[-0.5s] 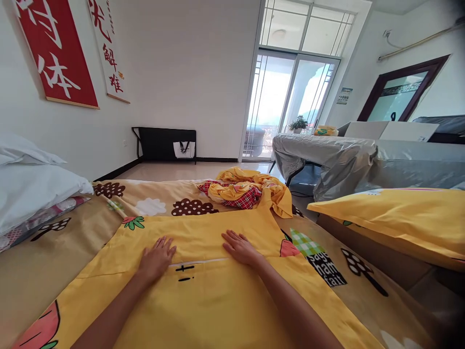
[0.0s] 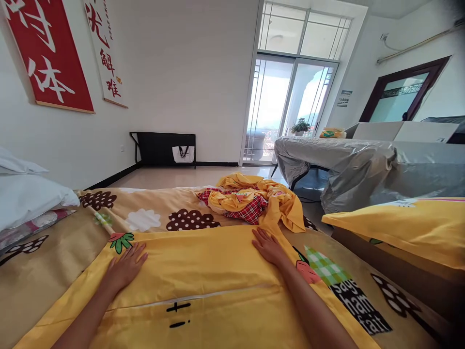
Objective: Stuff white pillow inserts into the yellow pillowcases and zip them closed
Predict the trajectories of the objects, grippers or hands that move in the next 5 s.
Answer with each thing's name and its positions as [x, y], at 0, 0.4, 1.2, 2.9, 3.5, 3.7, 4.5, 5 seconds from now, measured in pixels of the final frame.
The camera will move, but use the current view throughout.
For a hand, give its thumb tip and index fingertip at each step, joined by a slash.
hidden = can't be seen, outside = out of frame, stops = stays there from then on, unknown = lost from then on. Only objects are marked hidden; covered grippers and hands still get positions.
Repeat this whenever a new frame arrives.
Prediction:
yellow pillowcase with carrot print: [200, 289] [203, 277] [198, 272] [197, 318] [200, 330] [205, 332] [194, 307] [200, 300]
left hand: [144, 255]/[143, 245] [140, 254]/[142, 243] [143, 249]/[141, 237] outside/[181, 336] outside/[164, 333] outside/[211, 332] [157, 270]/[160, 257] [198, 256]/[201, 247]
right hand: [253, 240]/[253, 230] [260, 228]/[261, 220] [258, 219]/[260, 212] outside/[204, 317] outside/[220, 339] unknown

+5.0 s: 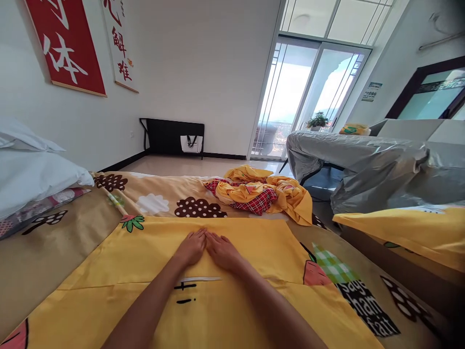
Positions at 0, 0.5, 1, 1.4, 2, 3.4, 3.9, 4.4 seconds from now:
yellow pillowcase with carrot print: [207, 281] [207, 276] [211, 288] [213, 286] [220, 283] [179, 266] stops
white pillow insert with navy stripe: [22, 138] [22, 138] [22, 138] [22, 138] [22, 138] outside [112, 189] [145, 203]
left hand: [205, 242]/[208, 233] [152, 227]/[149, 218] [211, 269]/[218, 254] [209, 270]/[215, 253] [209, 246]/[208, 231] unknown
right hand: [213, 243]/[209, 232] [269, 231]/[270, 222] [202, 310]/[198, 300] [207, 299]/[204, 300] outside unknown

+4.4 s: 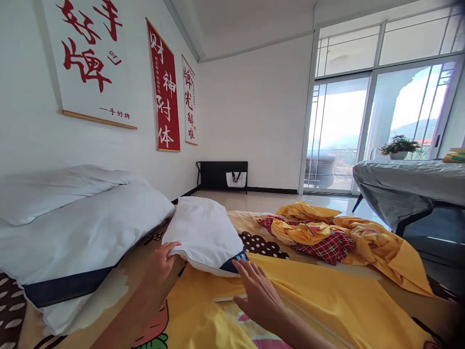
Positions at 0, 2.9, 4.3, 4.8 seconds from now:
white pillow insert with navy stripe: [205, 233] outside outside outside
left hand: [172, 254]/[181, 244] [248, 278]/[256, 257] [288, 337]/[303, 334] outside/[231, 337]
right hand: [237, 299]/[231, 265] [291, 301]/[278, 284] [262, 272]/[247, 257] [272, 315]/[253, 278]

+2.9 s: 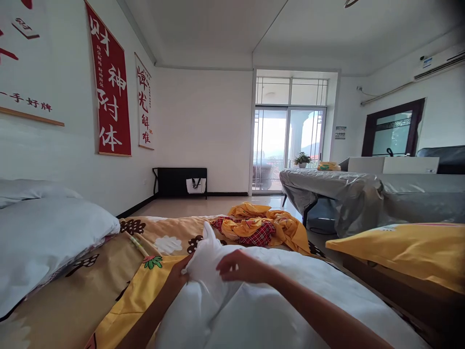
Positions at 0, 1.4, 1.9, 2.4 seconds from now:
yellow pillowcase with carrot print: [142, 301] [142, 301] [142, 301] [133, 323]
white pillow insert with navy stripe: [280, 301] [285, 299] [291, 310] [288, 312]
left hand: [190, 277]/[200, 255] [218, 316]/[231, 309] outside/[170, 341] outside
right hand: [221, 284]/[214, 274] [200, 266]/[188, 257] [206, 302]/[193, 274] [192, 300]/[179, 278]

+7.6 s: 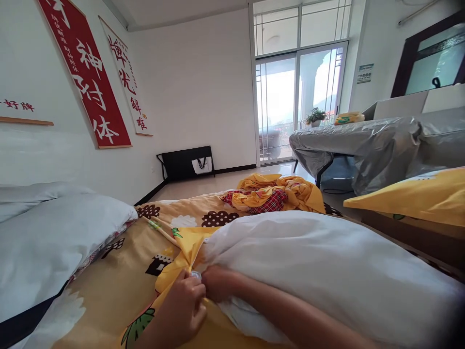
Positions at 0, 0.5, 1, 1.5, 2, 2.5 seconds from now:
yellow pillowcase with carrot print: [178, 286] [183, 295] [182, 290] [186, 298] [197, 314] [206, 315]
white pillow insert with navy stripe: [323, 276] [314, 275] [318, 266] [308, 273] [311, 273] [317, 275]
left hand: [197, 308]/[200, 314] [199, 307]/[197, 319] [227, 327]/[232, 321] [222, 311]/[221, 311] [222, 341]/[220, 336] [248, 302]/[250, 295]
right hand: [204, 287]/[208, 289] [256, 308]/[230, 291] [229, 296]/[224, 293] [236, 312]/[230, 315] [268, 292]/[242, 292] [247, 318]/[248, 313]

